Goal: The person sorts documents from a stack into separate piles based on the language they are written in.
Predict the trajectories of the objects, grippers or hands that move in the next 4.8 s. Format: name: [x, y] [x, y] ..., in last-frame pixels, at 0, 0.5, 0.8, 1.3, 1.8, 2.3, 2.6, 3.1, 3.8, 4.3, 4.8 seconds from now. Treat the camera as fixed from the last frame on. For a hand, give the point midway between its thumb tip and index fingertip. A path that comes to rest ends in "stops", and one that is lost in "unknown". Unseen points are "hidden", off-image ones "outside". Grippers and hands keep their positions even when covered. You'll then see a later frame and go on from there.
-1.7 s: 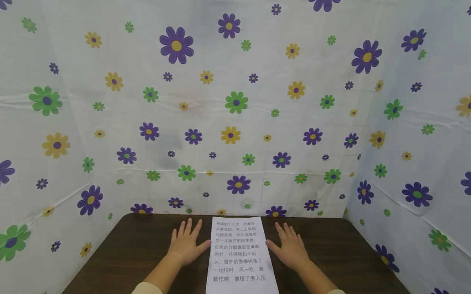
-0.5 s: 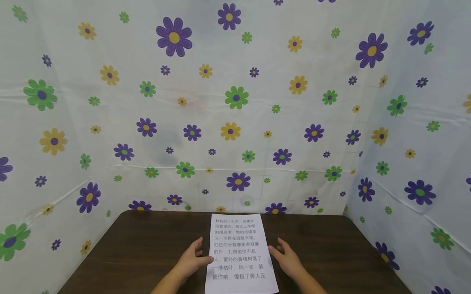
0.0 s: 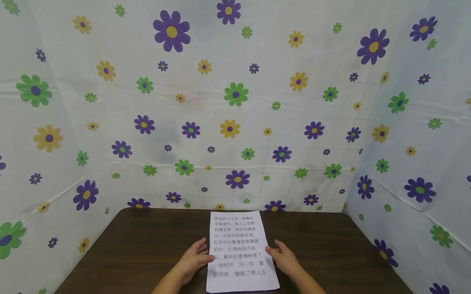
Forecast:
white sheet with Chinese text: [238, 248] [240, 251] [239, 253] [239, 248] [240, 246] [240, 237] [238, 233] [235, 223] [213, 218] [192, 220] [173, 226]
left hand: [208, 251] [208, 256] [211, 257] [209, 257] [209, 257] [210, 253] [208, 247] [204, 234] [180, 226] [156, 227] [136, 234]
right hand: [272, 247] [269, 256] [268, 259] [268, 258] [270, 253] [268, 244] [268, 240] [267, 232] [246, 226] [225, 226] [205, 232]

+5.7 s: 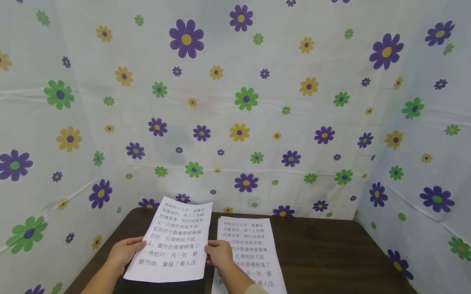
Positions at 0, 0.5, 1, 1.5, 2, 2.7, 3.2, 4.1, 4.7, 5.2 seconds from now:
left hand: [142, 243] [143, 249] [146, 251] [144, 249] [150, 239] [174, 228] [192, 228] [209, 235] [213, 246] [219, 252]
right hand: [204, 249] [204, 252] [203, 255] [203, 254] [205, 247] [222, 233] [244, 229] [270, 234] [280, 244] [280, 253]

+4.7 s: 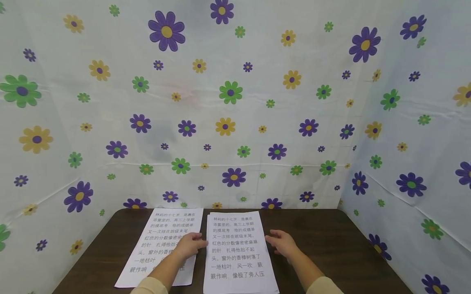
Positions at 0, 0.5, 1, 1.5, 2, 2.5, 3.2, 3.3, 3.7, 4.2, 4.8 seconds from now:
white sheet with Chinese text: [237, 249] [239, 249] [240, 247] [238, 247] [237, 244] [238, 237] [235, 228] [234, 226] [227, 221] [213, 218] [191, 222]
left hand: [202, 242] [209, 248] [210, 245] [209, 249] [210, 247] [209, 238] [203, 228] [201, 226] [194, 221] [179, 218] [156, 221]
right hand: [269, 237] [269, 245] [267, 248] [267, 249] [266, 246] [266, 235] [264, 223] [263, 221] [257, 216] [243, 215] [224, 220]

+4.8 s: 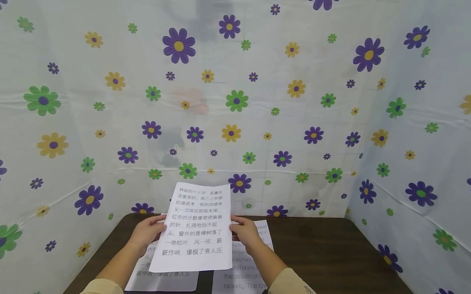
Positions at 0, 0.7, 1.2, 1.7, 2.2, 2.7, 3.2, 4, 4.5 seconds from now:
white sheet with Chinese text: [197, 225] [181, 234] [176, 242] [176, 248] stops
left hand: [163, 224] [146, 232] [141, 239] [141, 246] [142, 247] [141, 246] [140, 244] [178, 235] [194, 237]
right hand: [229, 224] [212, 231] [205, 242] [204, 249] [201, 254] [197, 256] [197, 252] [218, 236] [238, 233]

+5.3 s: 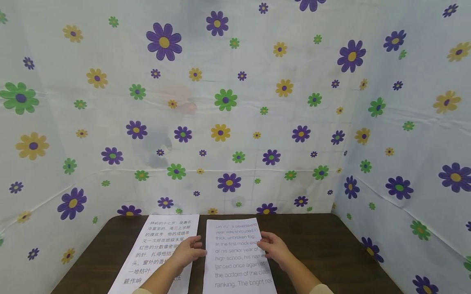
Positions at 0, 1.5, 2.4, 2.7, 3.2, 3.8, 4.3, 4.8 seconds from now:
white sheet with English text: [235, 256] [234, 252] [235, 244] [235, 242] [234, 238] [252, 233] [268, 232] [284, 232]
left hand: [201, 248] [203, 256] [205, 257] [203, 250] [202, 243] [220, 238] [236, 235] [253, 233]
right hand: [260, 240] [262, 254] [262, 247] [262, 243] [263, 239] [282, 237] [298, 236] [315, 238]

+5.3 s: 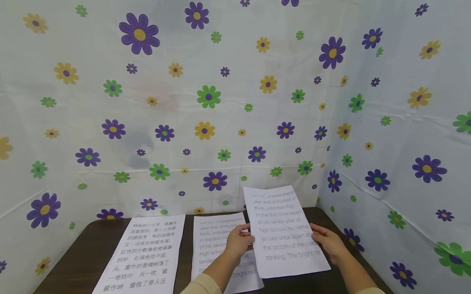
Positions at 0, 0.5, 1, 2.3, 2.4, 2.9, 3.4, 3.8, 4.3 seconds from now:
white sheet with English text: [283, 231] [290, 234] [294, 240] [291, 249] [291, 248] [286, 248] stops
left hand: [252, 234] [259, 237] [264, 242] [272, 252] [271, 251] [268, 246] [230, 234] [207, 230] [186, 237]
right hand: [313, 233] [321, 237] [324, 241] [318, 245] [318, 245] [313, 238] [290, 228] [276, 227] [263, 231]

